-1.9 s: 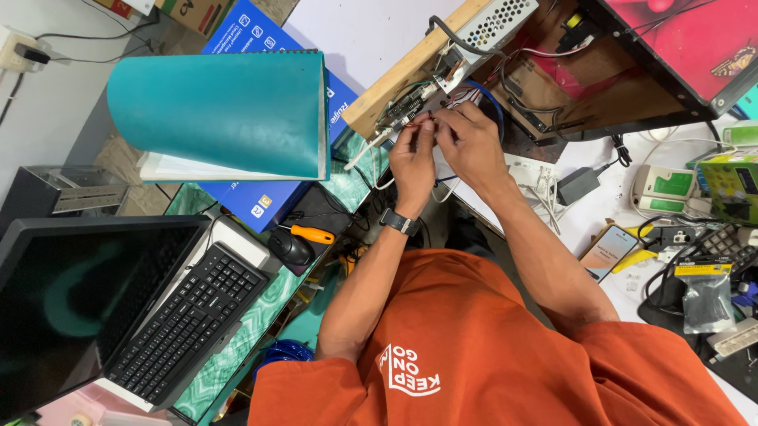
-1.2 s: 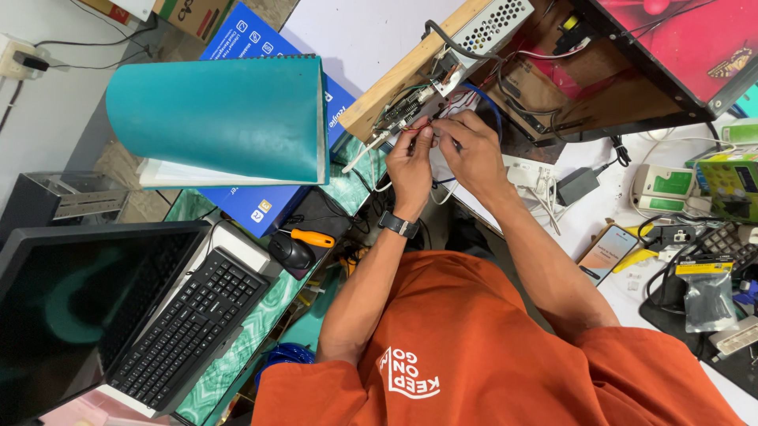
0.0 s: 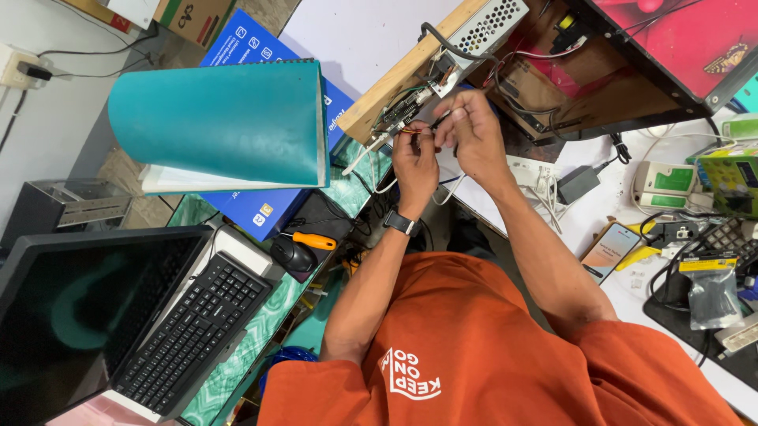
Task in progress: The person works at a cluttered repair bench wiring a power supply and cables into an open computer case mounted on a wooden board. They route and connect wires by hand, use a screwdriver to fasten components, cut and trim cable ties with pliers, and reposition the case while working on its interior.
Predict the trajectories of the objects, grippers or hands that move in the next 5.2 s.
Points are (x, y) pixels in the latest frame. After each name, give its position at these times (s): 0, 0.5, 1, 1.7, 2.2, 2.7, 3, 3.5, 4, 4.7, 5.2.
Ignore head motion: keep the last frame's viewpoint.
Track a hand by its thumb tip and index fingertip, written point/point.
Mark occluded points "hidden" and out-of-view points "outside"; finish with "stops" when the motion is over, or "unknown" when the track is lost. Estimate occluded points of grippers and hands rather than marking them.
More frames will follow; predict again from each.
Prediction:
red and black wire bundle: (412, 131) (478, 81) (478, 81) (478, 81) (478, 81) (478, 81) (478, 81) (478, 60) stops
black cable tie: hidden hidden hidden hidden hidden hidden outside (507, 103) (468, 126) hidden hidden
left hand: (426, 127)/(426, 125) (457, 128)/(443, 115) (503, 164)/(501, 161) (533, 197)/(533, 190) (471, 143)/(477, 137) (470, 94)/(460, 84) (457, 76)/(454, 69) (448, 57)/(441, 43) (447, 68)/(429, 47) (449, 67)/(443, 56) (450, 69)/(449, 67)
right hand: (456, 110)/(452, 111) (497, 106)/(503, 84) (561, 177)/(561, 170) (660, 173)/(670, 170) outside outside outside (503, 106)/(504, 101) (476, 128)/(475, 125) (470, 63)/(457, 48) (449, 64)/(448, 57)

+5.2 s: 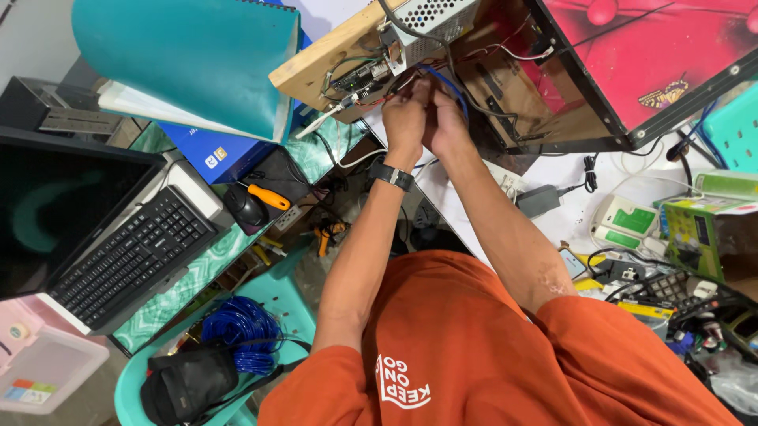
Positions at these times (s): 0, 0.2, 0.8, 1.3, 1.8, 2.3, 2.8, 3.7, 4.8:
red and black wire bundle: (400, 83) (400, 87) (402, 87) (402, 81) (380, 79) (388, 97) stops
left hand: (425, 80)/(427, 77) (418, 77)/(416, 74) (413, 81)/(415, 79) (410, 71)/(407, 62) (403, 68)/(401, 55) (421, 83)/(419, 70) (423, 75)/(424, 65) (408, 72)/(412, 65) (414, 81)/(416, 71)
right hand: (423, 75)/(423, 69) (426, 82)/(418, 75) (440, 82)/(441, 74) (425, 67)/(429, 53) (410, 54)/(419, 44) (435, 55)/(438, 38) (436, 62)/(436, 53) (429, 74)/(425, 63) (427, 73)/(420, 63)

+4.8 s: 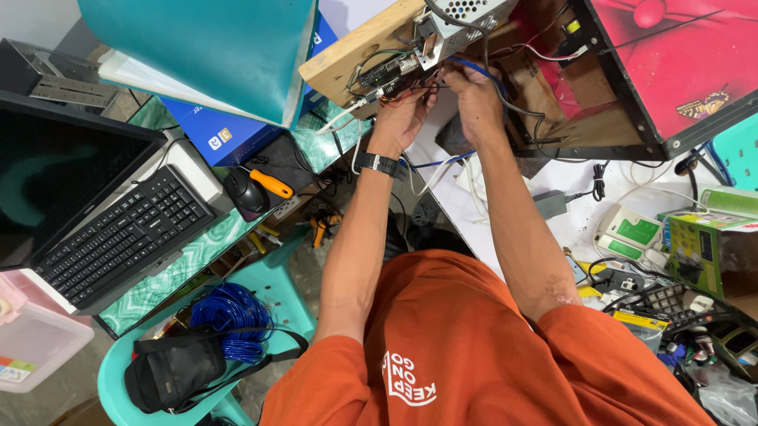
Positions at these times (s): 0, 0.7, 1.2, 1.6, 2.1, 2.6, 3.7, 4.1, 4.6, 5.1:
red and black wire bundle: (417, 90) (419, 90) (414, 86) (416, 89) (415, 83) (412, 83) (416, 78) (420, 76) stops
left hand: (430, 76)/(433, 66) (432, 83)/(434, 69) (434, 81)/(432, 76) (435, 82)/(437, 76) (426, 76)/(427, 68) (427, 71)/(425, 64) (431, 59)/(433, 53) (431, 59)/(432, 64) (441, 123)/(451, 119) (439, 106)/(448, 100)
right hand: (445, 69)/(439, 58) (441, 70)/(438, 61) (441, 69)/(436, 68) (443, 64)/(436, 65) (439, 63)/(438, 63) (446, 64)/(442, 62) (439, 83)/(445, 75) (438, 87)/(441, 83) (503, 143)/(507, 139) (624, 73)/(628, 58)

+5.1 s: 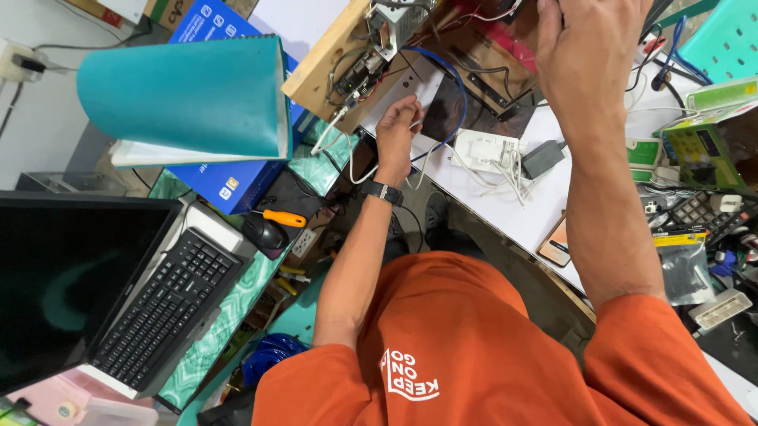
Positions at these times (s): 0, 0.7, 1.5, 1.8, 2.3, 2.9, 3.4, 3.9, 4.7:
red and black wire bundle: (381, 76) (396, 77) (394, 73) (390, 74) (397, 58) (405, 53) stops
black cable tie: hidden (476, 112) (453, 79) (443, 64) (433, 51) (424, 43) (423, 41) (417, 39) hidden
left hand: (410, 106)/(417, 98) (421, 54)/(414, 36) (411, 54)/(410, 45) (407, 53)/(407, 46) (401, 50)/(403, 40) (395, 52)/(401, 40) (397, 50)/(404, 39) (401, 53)/(408, 46) (402, 42)/(409, 27)
right hand: (554, 11)/outside (454, 111)/(452, 103) (459, 82)/(458, 77) (450, 66)/(449, 60) (438, 57)/(438, 50) (437, 38)/(435, 30) (434, 36)/(435, 30) (428, 34)/(428, 28) (422, 25)/(419, 21)

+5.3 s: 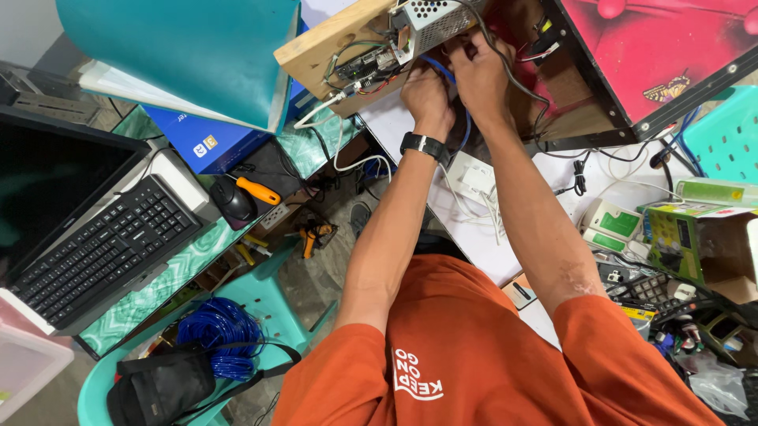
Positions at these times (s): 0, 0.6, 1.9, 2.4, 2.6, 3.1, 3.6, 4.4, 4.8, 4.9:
red and black wire bundle: (424, 59) (426, 61) (446, 49) stops
left hand: (437, 56)/(437, 54) (444, 54)/(441, 43) (446, 55)/(449, 47) (447, 51)/(449, 43) (446, 51)/(449, 43) (442, 54)/(450, 44) (444, 51)/(452, 42) (446, 46)/(454, 39) (445, 52)/(454, 47) (444, 53)/(453, 47)
right hand: (448, 35)/(452, 36) (456, 26)/(460, 27) (467, 49)/(461, 46) (464, 48)/(459, 45) (463, 50)/(458, 47) (462, 51)/(460, 48) (464, 51)/(465, 54) stops

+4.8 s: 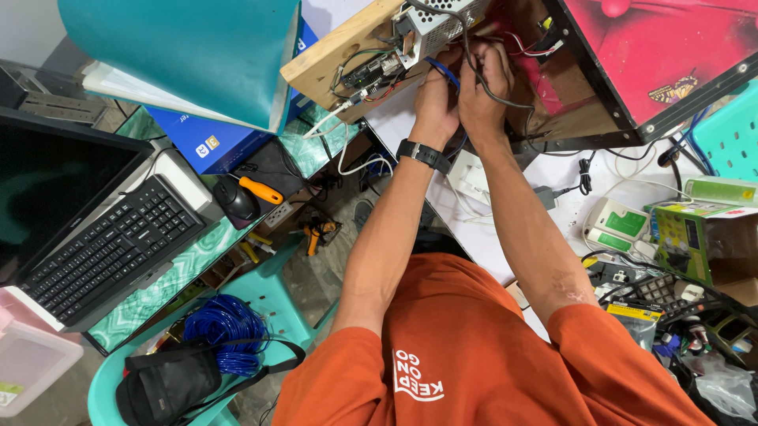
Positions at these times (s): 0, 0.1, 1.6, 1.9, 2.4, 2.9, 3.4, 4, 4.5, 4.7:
left hand: (448, 49)/(458, 43) (448, 50)/(457, 43) (446, 43)/(451, 34) (431, 75)/(442, 70) (455, 154)/(464, 159) (483, 227)/(488, 231) (515, 276)/(516, 279) (534, 296)/(535, 295) (552, 334)/(550, 333) (564, 344)/(562, 342)
right hand: (468, 55)/(473, 54) (468, 54)/(473, 55) (464, 60)/(459, 71) (475, 75)/(461, 86) (492, 149)/(487, 147) (524, 242)/(523, 238) (553, 306)/(551, 301) (579, 332)/(576, 326) (618, 366)/(616, 365) (662, 400)/(688, 403)

